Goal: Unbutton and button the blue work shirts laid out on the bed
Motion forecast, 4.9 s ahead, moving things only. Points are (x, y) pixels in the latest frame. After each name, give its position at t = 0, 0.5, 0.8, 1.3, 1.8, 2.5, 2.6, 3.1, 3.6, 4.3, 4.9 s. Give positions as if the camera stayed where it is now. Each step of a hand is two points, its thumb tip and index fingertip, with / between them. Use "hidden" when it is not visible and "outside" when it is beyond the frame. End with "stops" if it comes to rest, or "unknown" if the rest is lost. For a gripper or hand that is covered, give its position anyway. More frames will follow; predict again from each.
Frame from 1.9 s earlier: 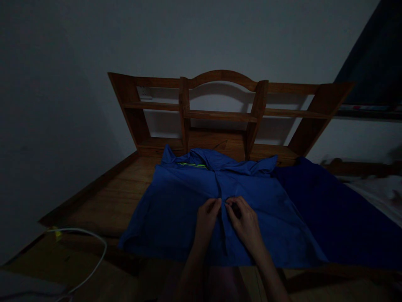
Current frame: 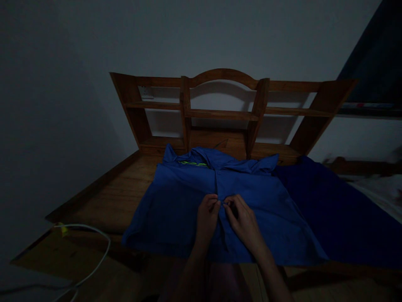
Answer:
right hand: (229, 206)/(226, 205) (230, 205)/(228, 200) (230, 206)/(228, 201) (228, 205)/(225, 204) (229, 204)/(226, 204) (229, 204)/(226, 204) (229, 204)/(226, 204) (230, 204)/(227, 204) (231, 203)/(228, 203) (236, 211)/(233, 207) (228, 262)/(231, 234)

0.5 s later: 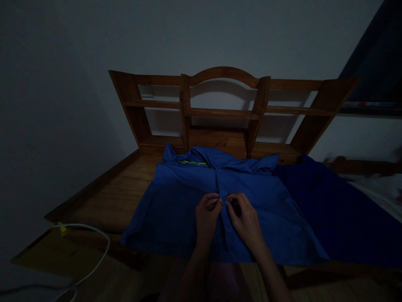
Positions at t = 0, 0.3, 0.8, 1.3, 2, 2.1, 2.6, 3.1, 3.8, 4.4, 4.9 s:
left hand: (222, 201)/(219, 197) (223, 201)/(219, 197) (222, 204)/(219, 198) (224, 206)/(222, 199) (224, 206)/(223, 199) (224, 207)/(224, 199) (222, 207)/(225, 200) (222, 204)/(225, 200) (222, 203)/(223, 201) (222, 204)/(222, 202) (212, 225)/(214, 222)
right hand: (230, 204)/(228, 199) (230, 205)/(228, 200) (228, 205)/(225, 203) (229, 203)/(227, 203) (230, 203)/(227, 203) (229, 204)/(226, 203) (230, 204)/(227, 203) (232, 203)/(228, 202) (236, 211)/(233, 206) (228, 262)/(231, 233) (241, 259)/(229, 245)

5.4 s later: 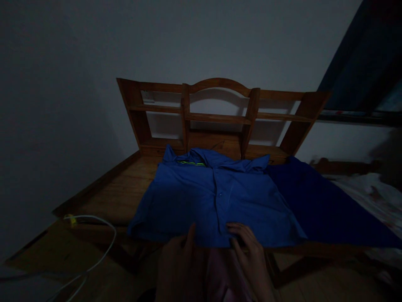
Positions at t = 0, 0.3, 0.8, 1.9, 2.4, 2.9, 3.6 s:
left hand: (196, 233)/(194, 241) (206, 232)/(208, 246) (217, 229)/(216, 238) (214, 231)/(215, 236) (215, 234)/(215, 241) (217, 228)/(217, 239) (219, 231)/(218, 235)
right hand: (236, 239)/(230, 234) (236, 241)/(230, 234) (234, 241)/(232, 232) (228, 242)/(225, 239) (228, 243)/(227, 240) (229, 244)/(225, 238) (230, 237)/(225, 229)

